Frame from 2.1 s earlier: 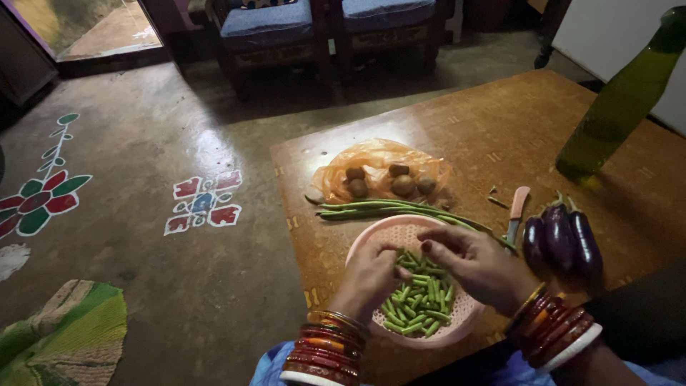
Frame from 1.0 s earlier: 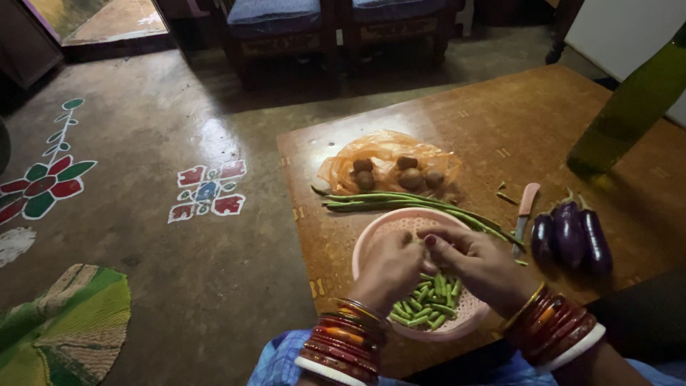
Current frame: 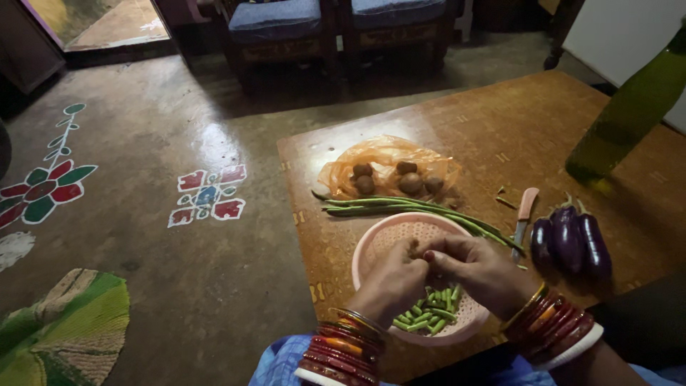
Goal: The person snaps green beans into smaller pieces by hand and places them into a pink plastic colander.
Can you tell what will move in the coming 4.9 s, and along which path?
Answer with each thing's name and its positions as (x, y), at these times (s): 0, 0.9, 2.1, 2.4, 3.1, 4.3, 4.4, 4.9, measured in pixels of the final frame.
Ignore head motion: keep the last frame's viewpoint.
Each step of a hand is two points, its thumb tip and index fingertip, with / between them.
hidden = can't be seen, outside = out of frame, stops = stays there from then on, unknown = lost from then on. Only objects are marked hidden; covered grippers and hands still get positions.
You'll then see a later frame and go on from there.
long green bean: (420, 255) (414, 258) (429, 254) (420, 256) (427, 269) (426, 273) (427, 275) (424, 280)
left hand: (425, 262)/(429, 253) (408, 260)/(415, 260) (427, 260)/(433, 282) (418, 259)/(425, 281) (425, 279)/(436, 263) (424, 280)/(432, 274) (424, 281)/(427, 295) (423, 281)/(424, 288)
right hand: (432, 256)/(417, 255) (434, 255)/(424, 245) (435, 252)/(423, 250) (430, 259)/(427, 251) (443, 256)/(430, 242) (437, 275)/(425, 269) (440, 271)/(430, 263) (428, 287)/(423, 275)

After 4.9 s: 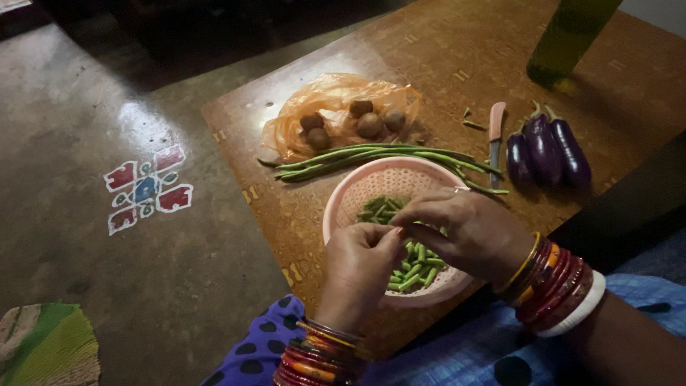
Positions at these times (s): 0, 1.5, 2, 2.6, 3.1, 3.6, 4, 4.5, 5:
bunch of long green beans: (368, 152) (368, 152) (368, 152) (368, 152) (375, 141) (372, 153) (370, 167) (356, 171) (356, 171)
long green bean: hidden hidden hidden hidden hidden hidden hidden (371, 171) (354, 175)
left hand: (399, 232)/(401, 239) (273, 210)/(261, 230) (274, 215)/(270, 245) (283, 195)/(246, 178) (326, 153)/(332, 138) (333, 168)/(337, 168) (336, 196)/(327, 166) (379, 186)/(367, 146) (354, 212)/(342, 199)
right hand: (406, 238)/(397, 225) (428, 172)/(421, 158) (431, 179)/(420, 159) (421, 169)/(416, 161) (428, 160)/(416, 128) (409, 165)/(399, 157) (415, 170)/(414, 164) (387, 173)/(376, 161) (430, 181)/(415, 168)

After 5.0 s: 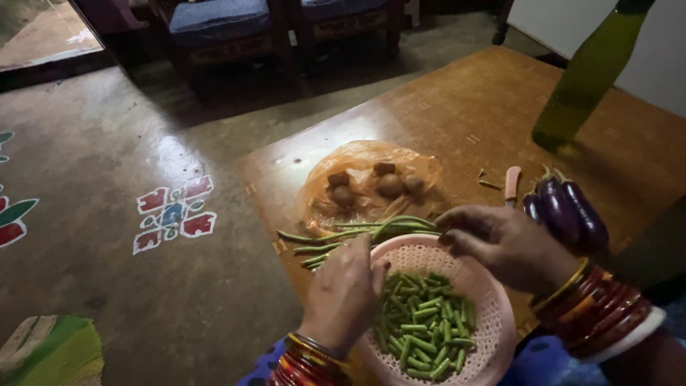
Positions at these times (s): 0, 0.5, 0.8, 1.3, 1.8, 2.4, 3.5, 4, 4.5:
long green bean: (381, 229) (320, 265) (326, 281) (328, 283) (317, 307) (324, 304) (411, 258) (415, 275) (423, 277)
left hand: (380, 265)/(368, 251) (425, 256)/(428, 240) (422, 267)/(422, 256) (414, 249)/(422, 246) (371, 227)/(375, 221) (410, 258)/(419, 248) (402, 262)/(412, 263) (396, 258)/(403, 256) (413, 286)/(419, 304)
right hand: (451, 239)/(436, 226) (431, 254)/(420, 248) (433, 268)/(414, 251) (429, 260)/(434, 250) (446, 229)/(446, 221) (433, 243)/(420, 246) (430, 264)/(425, 257) (434, 275)/(419, 258) (440, 269)/(428, 269)

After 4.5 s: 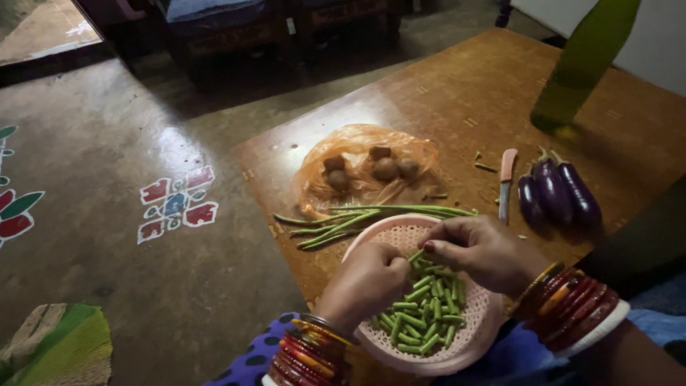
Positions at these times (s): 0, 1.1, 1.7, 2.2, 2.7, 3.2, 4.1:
pink plastic colander: (422, 293) (422, 293) (422, 293) (422, 293) (412, 253) stops
long green bean: (415, 256) (407, 259) (412, 260) (399, 261) (381, 244) (402, 237) (415, 248)
left hand: (404, 264)/(410, 282) (395, 263)/(391, 279) (409, 255)/(408, 230) (370, 235)/(369, 249) (367, 243)/(356, 207) (395, 243)/(394, 263) (398, 253)/(408, 276)
right hand: (432, 248)/(421, 249) (424, 257)/(420, 253) (424, 254)/(410, 252) (419, 260)/(409, 255) (404, 239)/(390, 213) (420, 232)/(407, 225) (428, 233)/(417, 230)

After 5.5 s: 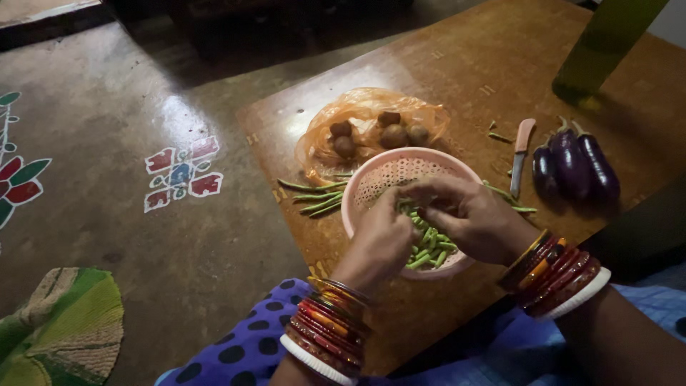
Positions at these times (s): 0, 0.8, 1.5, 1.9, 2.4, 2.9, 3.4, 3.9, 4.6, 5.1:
long green bean: hidden hidden hidden hidden hidden hidden hidden hidden (359, 179) (381, 114)
left hand: (406, 219)/(413, 199) (393, 208)/(400, 197) (405, 227)/(402, 233) (403, 222)/(402, 228) (401, 215)/(408, 223) (396, 205)/(403, 217) (393, 202)/(405, 221) (450, 277)/(442, 285) (405, 179)/(408, 181) (374, 148)/(355, 111)
right hand: (427, 215)/(403, 196) (414, 218)/(406, 195) (413, 228)/(403, 214) (416, 228)/(407, 216) (416, 219)/(408, 211) (445, 167)/(427, 161) (410, 206)/(399, 201) (454, 121)/(449, 113) (434, 178)/(435, 173) (421, 105)/(420, 103)

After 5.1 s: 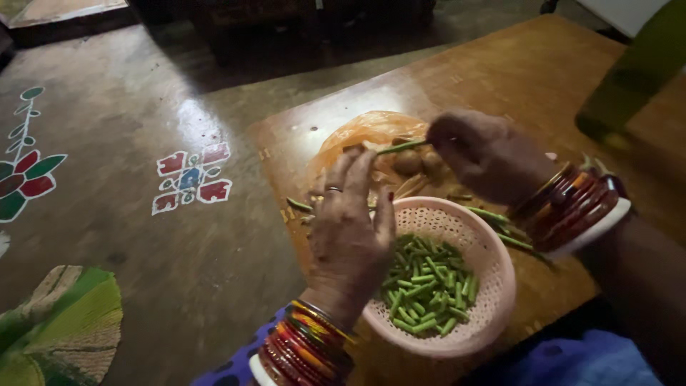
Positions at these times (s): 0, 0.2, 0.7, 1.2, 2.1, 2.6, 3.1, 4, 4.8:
long green bean: (394, 148) (384, 210) (383, 243) (431, 259) (429, 251) (401, 228) (436, 247) (429, 244) (410, 241)
left hand: (386, 189)/(368, 150) (395, 212)/(382, 177) (372, 249)/(366, 242) (423, 267)/(422, 260) (431, 260)/(433, 268) (395, 228)/(402, 226) (434, 250)/(449, 244) (419, 251)/(420, 218) (386, 228)/(398, 240)
right hand: (437, 142)/(437, 139) (399, 205)/(401, 199) (491, 247)/(472, 232) (462, 252)/(445, 238) (443, 272)/(436, 257) (445, 248)/(449, 249) (455, 240)/(436, 242) (451, 243)/(432, 232) (443, 253)/(431, 242)

